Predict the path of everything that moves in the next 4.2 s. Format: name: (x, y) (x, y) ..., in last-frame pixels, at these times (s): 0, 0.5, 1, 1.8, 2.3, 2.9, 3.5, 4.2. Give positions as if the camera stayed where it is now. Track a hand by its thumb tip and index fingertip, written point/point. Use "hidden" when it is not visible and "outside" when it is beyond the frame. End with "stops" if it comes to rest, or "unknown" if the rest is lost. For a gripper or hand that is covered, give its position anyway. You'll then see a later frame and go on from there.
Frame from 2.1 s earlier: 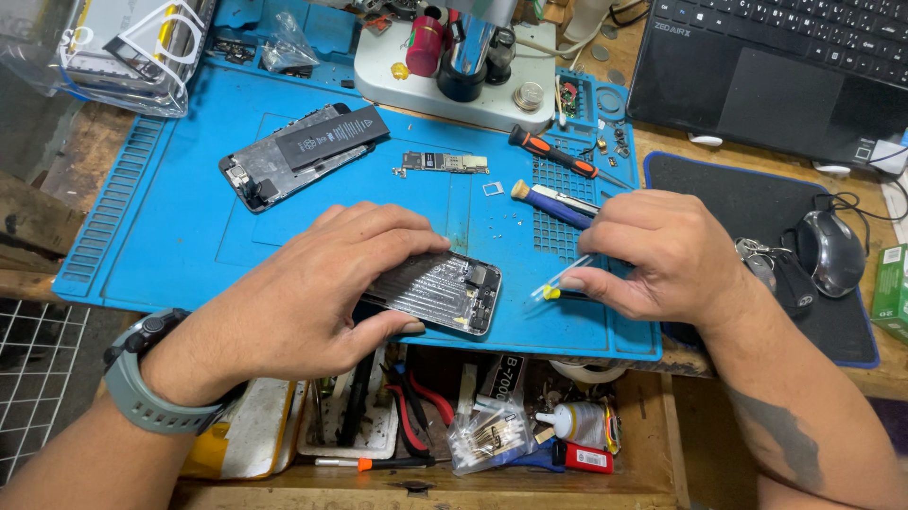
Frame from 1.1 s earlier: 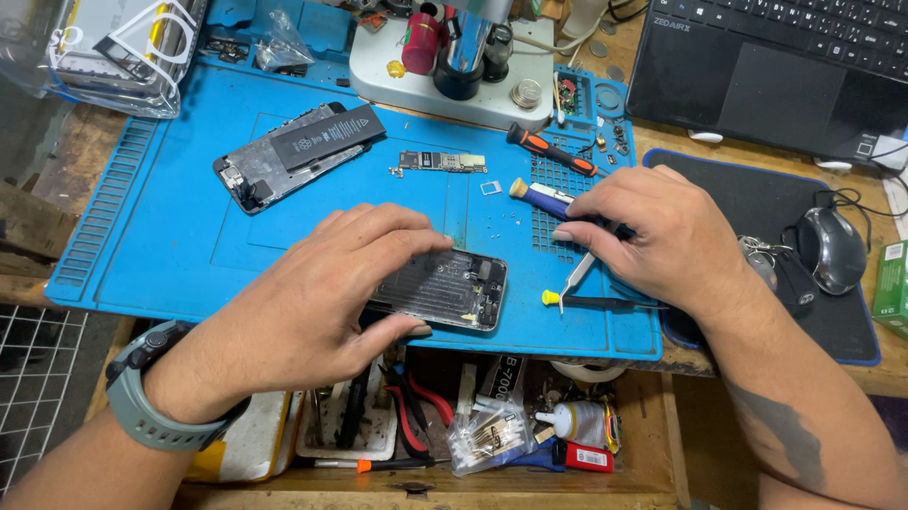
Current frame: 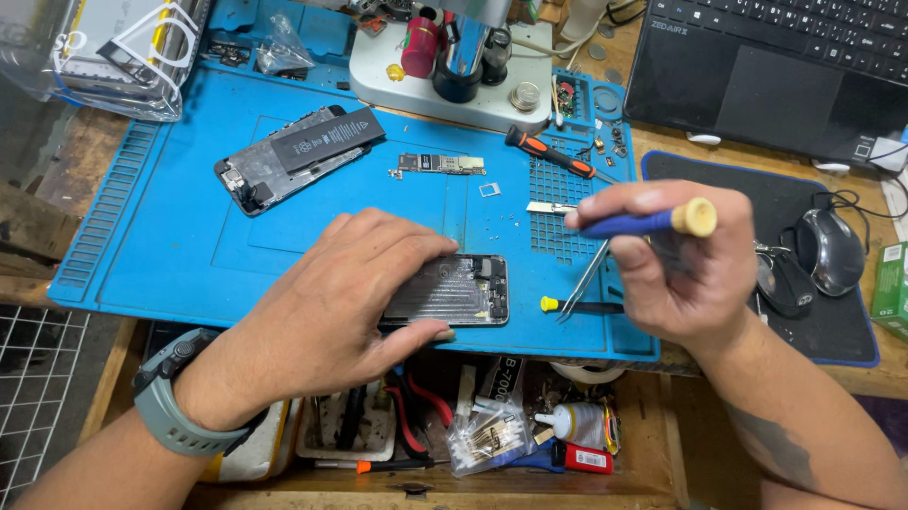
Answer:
blue screwdriver with cream cap: (631, 224) (579, 298) (576, 279) (561, 270) (551, 270) (534, 255) stops
right hand: (606, 246)/(635, 192) (578, 312)/(587, 282) (565, 294)/(612, 260) (552, 290)/(596, 251) (536, 289)/(578, 244) (536, 281)/(550, 225) (540, 278)/(558, 227) (537, 276)/(550, 230)

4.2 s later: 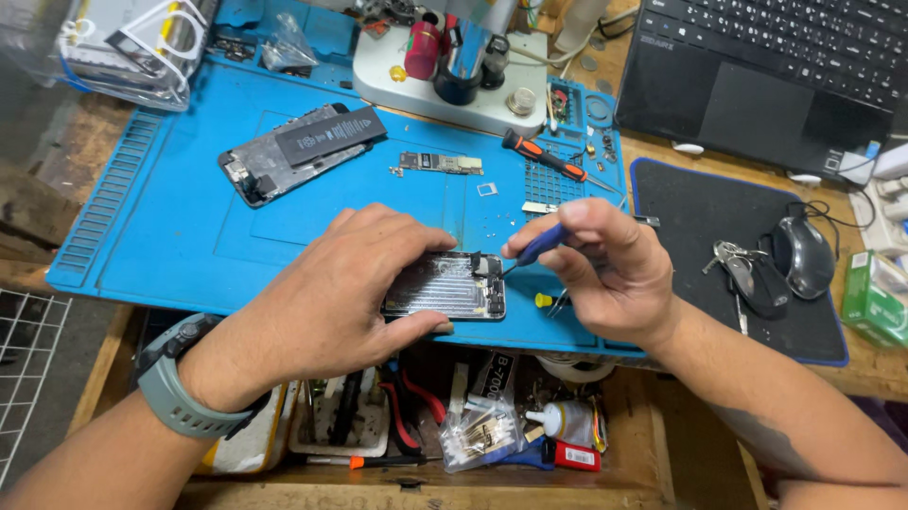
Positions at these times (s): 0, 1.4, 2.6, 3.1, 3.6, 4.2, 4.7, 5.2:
open phone back housing: (438, 285) (446, 288) (464, 315) (447, 294) (458, 292) (460, 285) stops
curved metal tweezers: (558, 303) (558, 303) (596, 285) hidden hidden (564, 246) (525, 271) (509, 270)
blue screwdriver with cream cap: (543, 244) (545, 254) hidden hidden hidden hidden (683, 253) (683, 253)
black screwdriver with yellow cap: (555, 300) (555, 300) (569, 319) (575, 239) hidden hidden hidden hidden
left hand: (441, 326)/(449, 246) (449, 331)/(456, 249) (462, 353)/(468, 277) (438, 346)/(444, 229) (441, 342)/(461, 224) (415, 327)/(415, 235) (416, 324)/(403, 248) (417, 320)/(403, 245)
right hand: (543, 267)/(559, 220) (546, 279)/(562, 230) (579, 341)/(574, 311) (584, 248)/(585, 237) (594, 230)/(586, 204) (557, 257)/(554, 227) (534, 275)/(497, 248) (527, 260)/(498, 248)

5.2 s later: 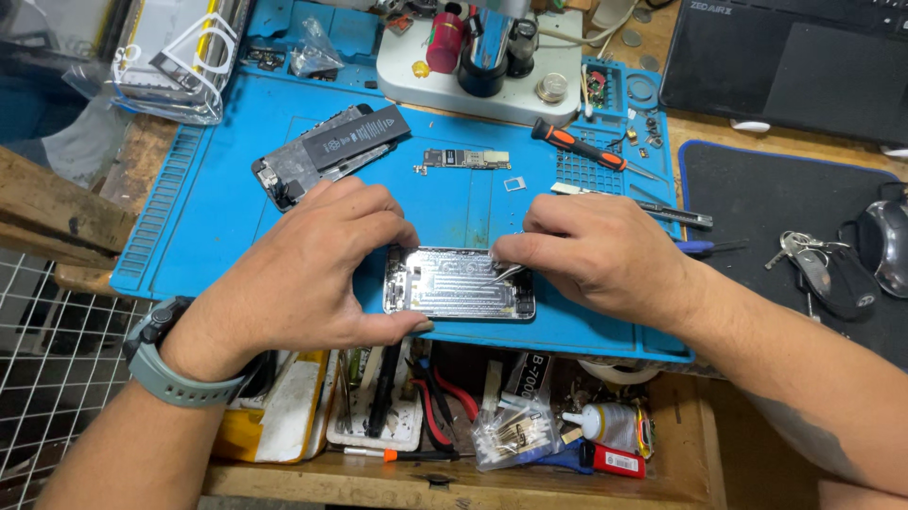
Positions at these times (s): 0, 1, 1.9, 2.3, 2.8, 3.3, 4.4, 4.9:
curved metal tweezers: (514, 269) (589, 237) (753, 164) (627, 280) (609, 287) (602, 289) (630, 245) (666, 207)
left hand: (419, 322)/(404, 248) (452, 331)/(460, 233) (454, 317)/(450, 219) (451, 317)/(451, 227) (451, 318)/(450, 230) (450, 317)/(450, 230) (455, 318)/(453, 228) (457, 326)/(437, 238)
right hand: (536, 258)/(501, 247) (596, 247)/(588, 221) (657, 177)/(640, 156) (590, 280)/(559, 266) (570, 291)/(547, 272) (563, 291)/(542, 275) (591, 246)/(570, 239) (642, 229)/(609, 219)

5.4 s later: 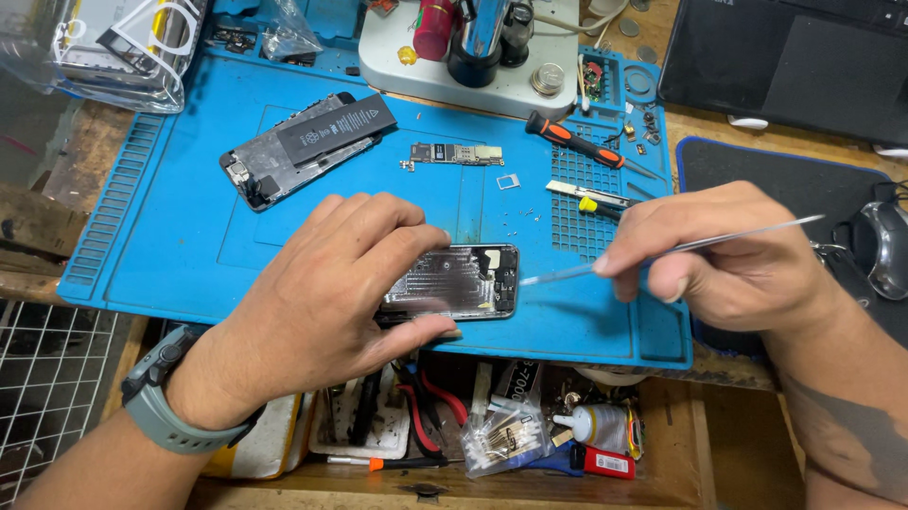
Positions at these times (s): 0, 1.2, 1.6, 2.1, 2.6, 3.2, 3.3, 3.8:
curved metal tweezers: (674, 249) (559, 279) (561, 278) (564, 265) (564, 263) (566, 263) (565, 264) (555, 244)
left hand: (447, 332)/(438, 243) (449, 336)/(431, 236) (447, 328)/(427, 238) (450, 323)/(417, 246) (453, 326)/(415, 258) (455, 328)/(413, 258) (454, 327)/(411, 260) (454, 326)/(416, 255)
right hand: (666, 280)/(616, 263) (575, 279)/(570, 265) (578, 287)/(578, 267) (585, 282)/(579, 267) (590, 280)/(583, 264) (591, 277)/(589, 267) (587, 279)/(585, 264) (575, 256)/(576, 233)

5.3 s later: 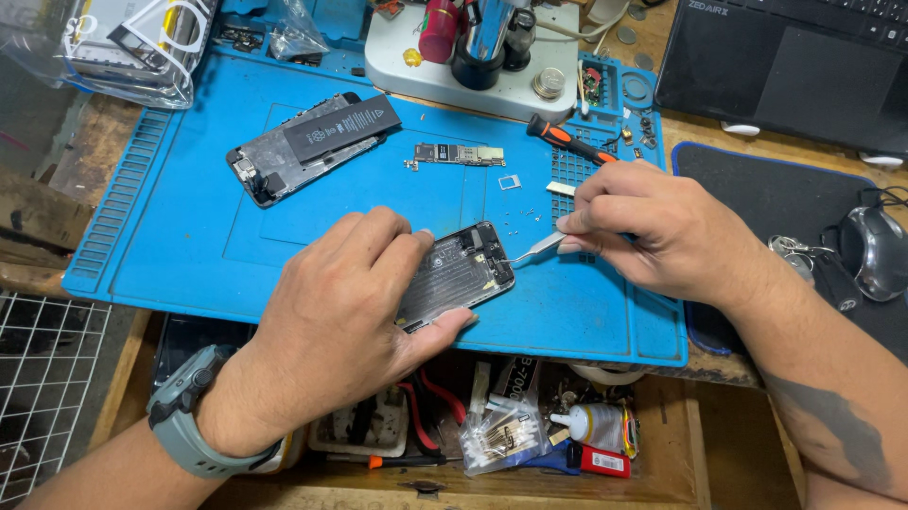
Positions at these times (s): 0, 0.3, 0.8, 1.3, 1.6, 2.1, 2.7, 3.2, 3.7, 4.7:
open phone back housing: (450, 275) (448, 275) (445, 270) (433, 269) (448, 277) (482, 227) (408, 196) (457, 289) (438, 293) (450, 283)
curved metal tweezers: (558, 237) (582, 235) (583, 237) (580, 217) (552, 266) (560, 279) (605, 222) (576, 212) (554, 279) (562, 284)
left hand: (463, 321)/(426, 246) (453, 322)/(436, 236) (445, 315)/(445, 228) (390, 328)/(373, 227) (408, 328)/(391, 242) (441, 274)/(410, 171) (378, 171)/(399, 159) (485, 264)/(487, 251) (441, 341)/(455, 223) (448, 331)/(462, 235)
right hand: (570, 250)/(572, 231) (589, 255)/(598, 225) (586, 255)/(599, 223) (584, 234)/(591, 202) (535, 324)/(542, 241) (520, 296)/(559, 234) (595, 270)/(613, 197) (613, 221)/(592, 194) (589, 277)/(569, 254) (579, 285)/(566, 268)

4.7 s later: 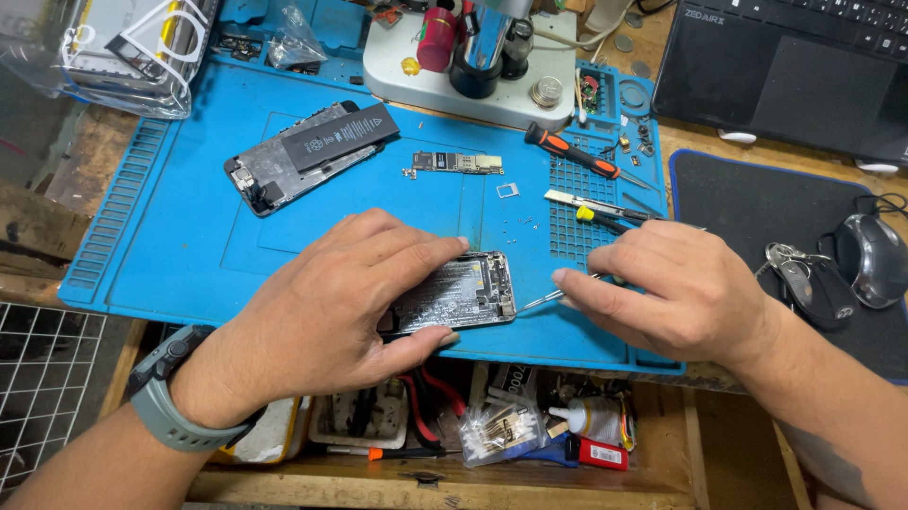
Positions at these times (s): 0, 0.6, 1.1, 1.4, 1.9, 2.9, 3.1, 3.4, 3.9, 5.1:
curved metal tweezers: (559, 293) (558, 297) (557, 311) (556, 315) (584, 328) (610, 304) stops
black screwdriver with yellow cap: (616, 224) (616, 224) (616, 224) (616, 224) (616, 224) (616, 224) (616, 224) (616, 224) (614, 221) (607, 259)
left hand: (445, 340)/(460, 246) (445, 341)/(458, 245) (446, 340)/(458, 247) (446, 340)/(458, 244) (444, 342)/(467, 234) (449, 336)/(463, 223) (449, 335)/(462, 222) (446, 335)/(462, 223) (447, 337)/(467, 226) (446, 337)/(470, 225)
right hand: (575, 295)/(562, 278) (582, 299)/(558, 277) (590, 312)/(567, 291) (592, 318)/(572, 301) (597, 331)/(600, 310) (632, 217)/(636, 202) (631, 215)/(634, 198) (634, 214)/(636, 198) (613, 225)/(624, 208) (600, 269)/(624, 217)

